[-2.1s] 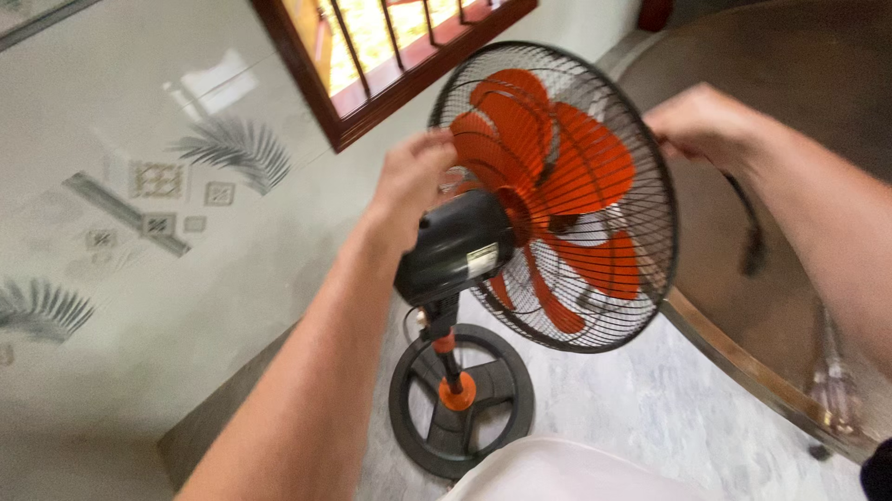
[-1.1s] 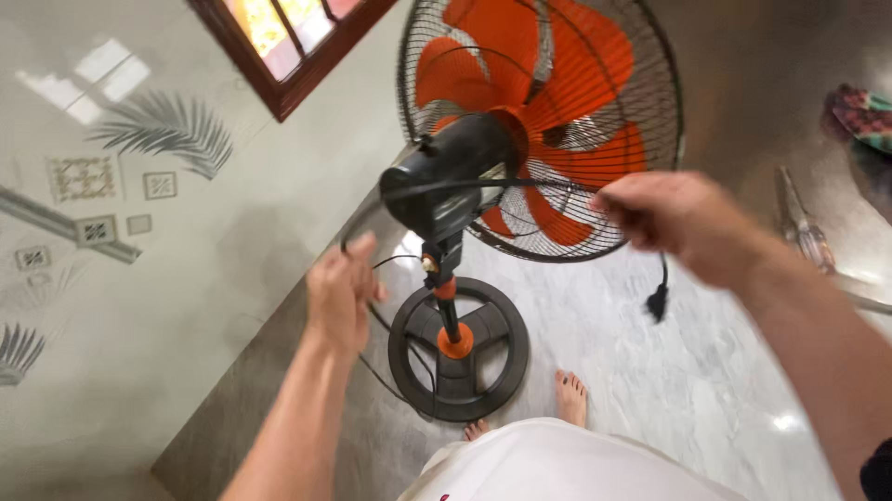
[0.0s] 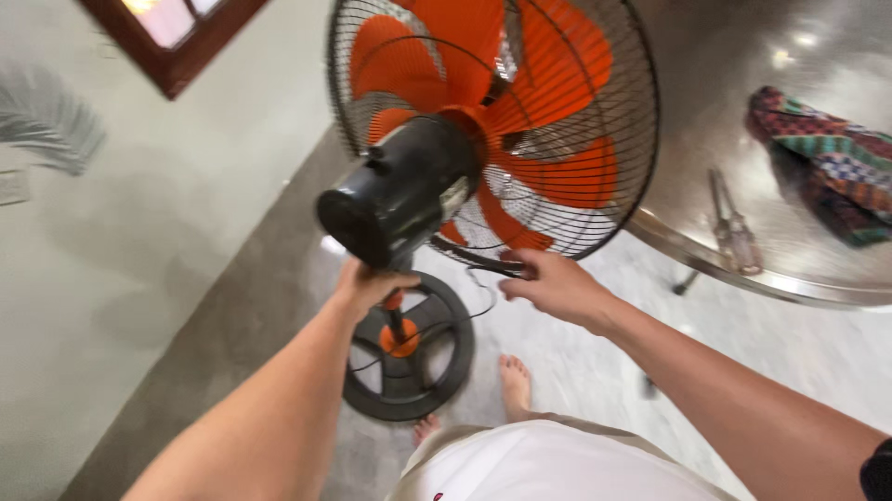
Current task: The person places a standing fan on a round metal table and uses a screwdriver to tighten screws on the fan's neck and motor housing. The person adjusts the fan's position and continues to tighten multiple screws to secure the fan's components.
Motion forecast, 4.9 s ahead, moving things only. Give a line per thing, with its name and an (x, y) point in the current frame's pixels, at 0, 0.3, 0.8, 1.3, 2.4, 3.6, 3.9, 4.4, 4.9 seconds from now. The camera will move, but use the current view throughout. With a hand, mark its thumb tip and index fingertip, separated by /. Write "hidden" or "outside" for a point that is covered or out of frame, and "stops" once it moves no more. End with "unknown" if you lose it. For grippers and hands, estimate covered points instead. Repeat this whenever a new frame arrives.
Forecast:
black and orange fan head with neck: (457, 143) (438, 157) (459, 142) (486, 99) (454, 82) (375, 53) (386, 56) (438, 53) (490, 53)
round black fan base with tube: (401, 342) (396, 348) (408, 339) (385, 369) (397, 395) (544, 358) (622, 356) (714, 401) (793, 481)
black power cord: (485, 292) (480, 303) (492, 301) (483, 314) (452, 352) (441, 341) (466, 342) (482, 334) (503, 335)
left hand: (412, 279)/(401, 266) (404, 253)/(390, 233) (406, 239)/(395, 219) (422, 194)/(413, 178) (430, 176)/(409, 143) (434, 113)/(431, 118) (413, 111)/(409, 112) (427, 96)/(418, 96) (469, 95)/(463, 99)
right hand: (502, 290)/(498, 263) (506, 299)/(494, 272) (507, 293)/(496, 271) (455, 297)/(464, 259) (400, 307)/(411, 272) (510, 334)/(518, 290) (539, 343)/(550, 299) (579, 346)/(581, 328) (604, 369)/(611, 354)

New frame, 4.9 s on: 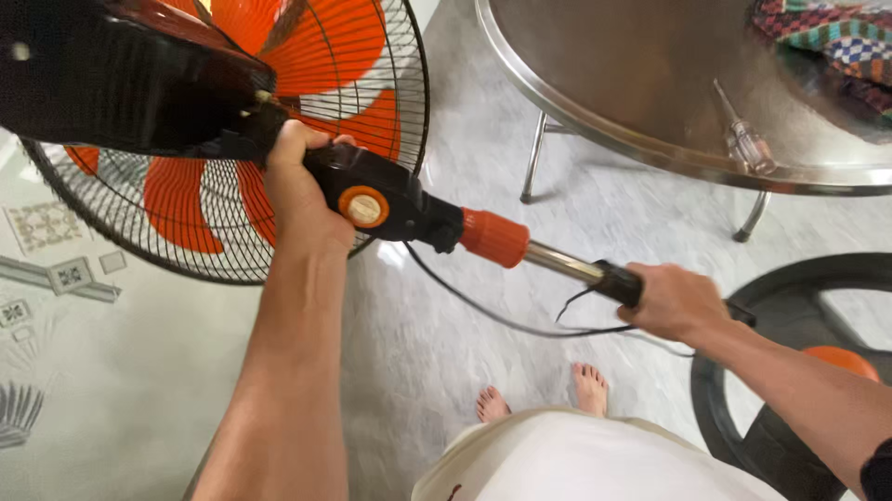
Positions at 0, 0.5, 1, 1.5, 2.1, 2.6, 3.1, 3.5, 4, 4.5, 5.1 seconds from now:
black and orange fan head with neck: (244, 104) (268, 70) (267, 54) (229, 80) (97, 188) (107, 225) (81, 253) (89, 251) (138, 199) (291, 31) (342, 15)
round black fan base with tube: (829, 383) (831, 437) (744, 437) (690, 391) (542, 309) (474, 304) (499, 314) (506, 316) (463, 328) stops
black power cord: (509, 326) (519, 324) (508, 332) (520, 340) (442, 339) (423, 371) (451, 375) (461, 388) (421, 384) (394, 445) (590, 243)
left hand: (315, 132)/(317, 137) (337, 102)/(336, 114) (336, 83)/(342, 86) (309, 110)/(308, 109) (204, 188)/(192, 184) (216, 217)/(203, 230) (198, 242)/(197, 244) (198, 243)/(197, 250) (250, 233)/(252, 231) (362, 125)/(360, 128) (414, 81)/(407, 87)
right hand: (624, 313)/(626, 294) (638, 336)/(645, 315) (633, 350)/(643, 333) (683, 362)/(692, 342) (563, 283)/(576, 265) (486, 268)/(499, 248) (501, 283)/(510, 264) (505, 279)/(512, 263) (497, 254)/(484, 239) (520, 293)/(508, 232) (632, 192)/(641, 210)

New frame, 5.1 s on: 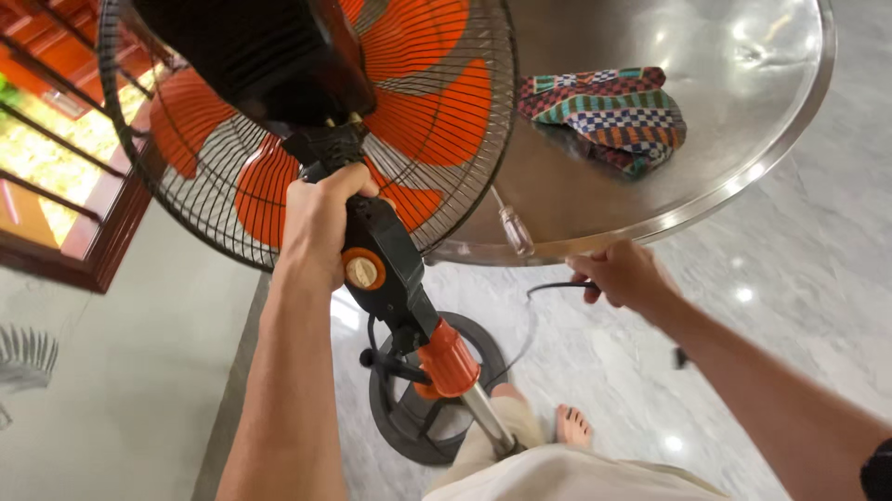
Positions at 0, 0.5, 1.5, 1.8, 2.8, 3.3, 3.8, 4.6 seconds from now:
black and orange fan head with neck: (318, 125) (334, 63) (372, 71) stops
black power cord: (531, 313) (554, 328) (552, 345) (563, 330) (371, 360) (257, 394) (262, 367) (286, 264)
screwdriver with translucent handle: (511, 223) (511, 223) (511, 223) (511, 223) (511, 223) (511, 223) (357, 361) (323, 361)
multicolored checkered cloth: (610, 118) (610, 118) (610, 118) (610, 118) (687, 125) (630, 183) stops
left hand: (368, 184)/(363, 186) (359, 92)/(357, 100) (349, 76)/(345, 92) (272, 76)/(278, 91) (356, 377)/(371, 387) (290, 430)/(296, 446) (317, 425)/(319, 431) (313, 256)/(325, 261)
right hand: (568, 272)/(577, 288) (583, 235)/(602, 182) (576, 246)/(613, 186) (589, 210)/(596, 225) (691, 165)/(670, 145) (471, 272)/(491, 223) (446, 309)/(474, 259) (444, 253)/(457, 262)

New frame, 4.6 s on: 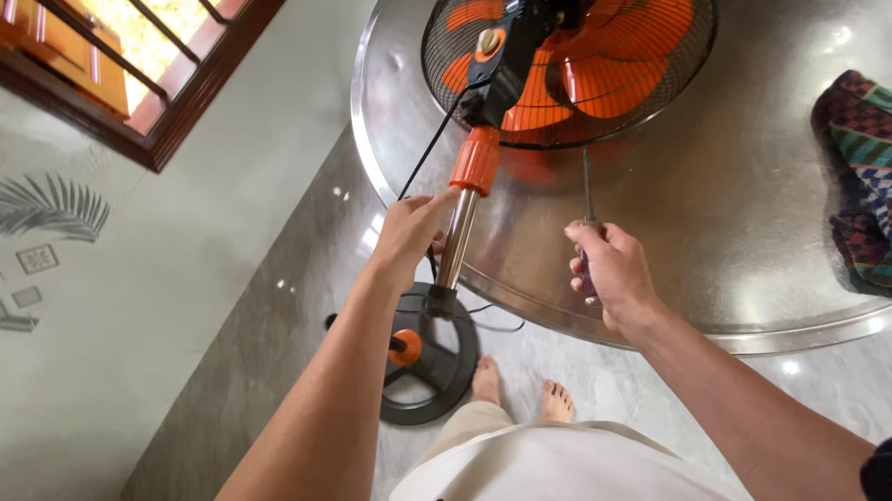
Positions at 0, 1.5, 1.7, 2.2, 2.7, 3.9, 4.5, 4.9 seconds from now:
black and orange fan head with neck: (555, 45) (556, 51) (553, 53) (512, 55) stops
black power cord: (415, 195) (375, 234) (364, 257) (465, 258) (496, 248) (591, 206) (525, 226) (510, 232)
screwdriver with translucent handle: (590, 234) (802, 151) (842, 131) (795, 175) (591, 259) (580, 297) (571, 349) (727, 367)
left hand: (454, 193)/(445, 206) (452, 124)/(465, 115) (488, 74)/(507, 58) (553, 126)/(551, 116) (529, 239)/(531, 183) (482, 154)/(524, 183) (429, 144)/(442, 167) (397, 161)/(385, 165)
right hand: (573, 229)/(577, 242) (744, 223)/(801, 202) (776, 197)/(857, 165) (745, 177)/(774, 186) (574, 255)/(580, 288) (605, 229)/(582, 238) (583, 279)/(562, 293) (760, 346)/(732, 325)

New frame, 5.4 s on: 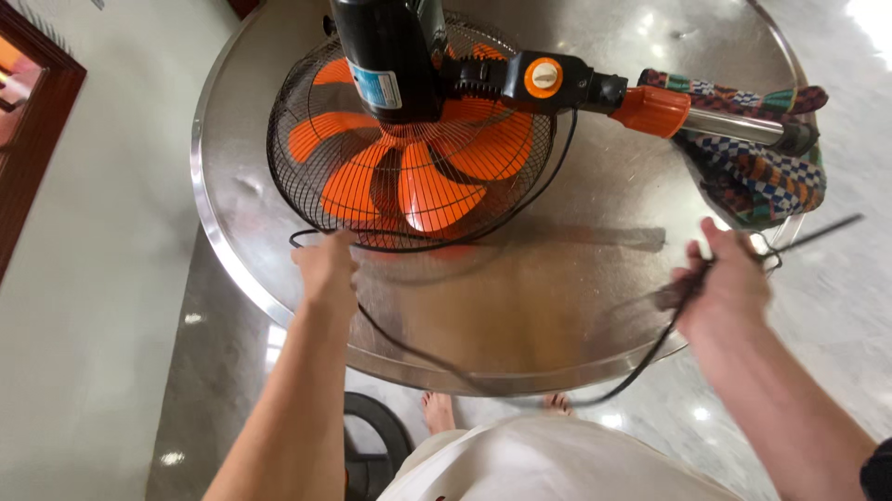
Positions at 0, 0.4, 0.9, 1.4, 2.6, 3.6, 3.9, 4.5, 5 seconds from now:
black power cord: (488, 390) (490, 418) (454, 308) (456, 258) (460, 309) (493, 394) (647, 243) stops
screwdriver with translucent handle: (739, 264) (582, 201) (492, 235) (783, 273) (645, 287) (623, 283) (612, 273) (646, 220) (675, 209)
left hand: (347, 235)/(309, 254) (368, 194)/(309, 183) (429, 210)/(428, 207) (308, 267)/(300, 268) (365, 266)/(343, 256) (535, 318)/(521, 306) (527, 292)/(515, 274) (561, 155)/(550, 91) (594, 131)/(584, 57)
right hand: (716, 235)/(722, 237) (573, 154)/(570, 162) (479, 169)/(489, 169) (800, 250)/(790, 250) (617, 271)/(614, 259) (616, 289)/(598, 280) (599, 277)/(582, 264) (639, 176)/(601, 176) (665, 176)/(642, 177)

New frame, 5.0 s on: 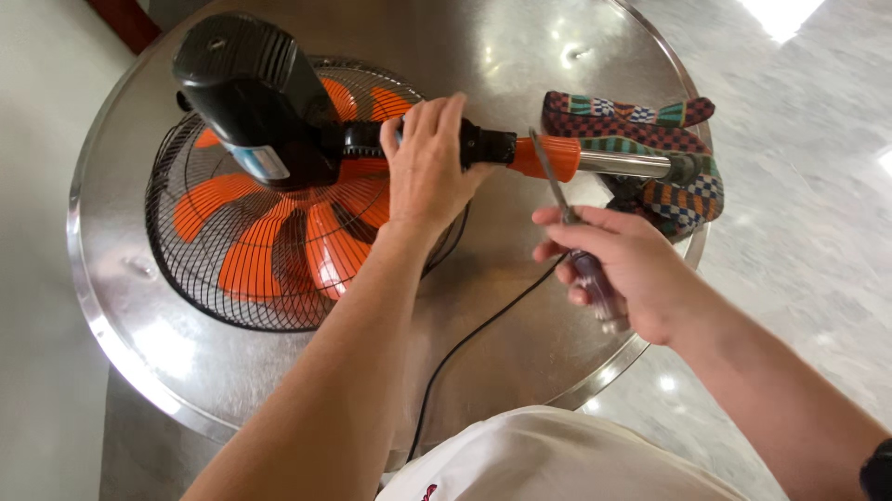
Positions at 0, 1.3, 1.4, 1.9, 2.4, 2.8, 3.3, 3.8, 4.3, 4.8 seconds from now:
black and orange fan head with neck: (321, 167) (323, 164) (329, 161) (332, 167) (338, 173) (347, 169) (355, 166) (354, 173) (339, 185) (308, 185)
screwdriver with translucent handle: (577, 244) (511, 303) (526, 305) stops
left hand: (491, 169)/(466, 99) (484, 163)/(456, 130) (482, 159)/(466, 168) (493, 125)/(482, 172) (483, 131)/(476, 143) (486, 132)/(482, 144) (487, 131)/(487, 144) (492, 134)/(489, 146) (415, 197)/(407, 216) (430, 212)/(419, 149)
right hand: (552, 227)/(535, 224) (517, 313)/(507, 286) (521, 296)/(519, 282) (547, 154)/(539, 198) (542, 207)/(554, 183) (546, 166)/(550, 187) (565, 200)/(563, 176) (557, 182)/(543, 179) (539, 313)/(550, 277) (532, 323)/(540, 309)

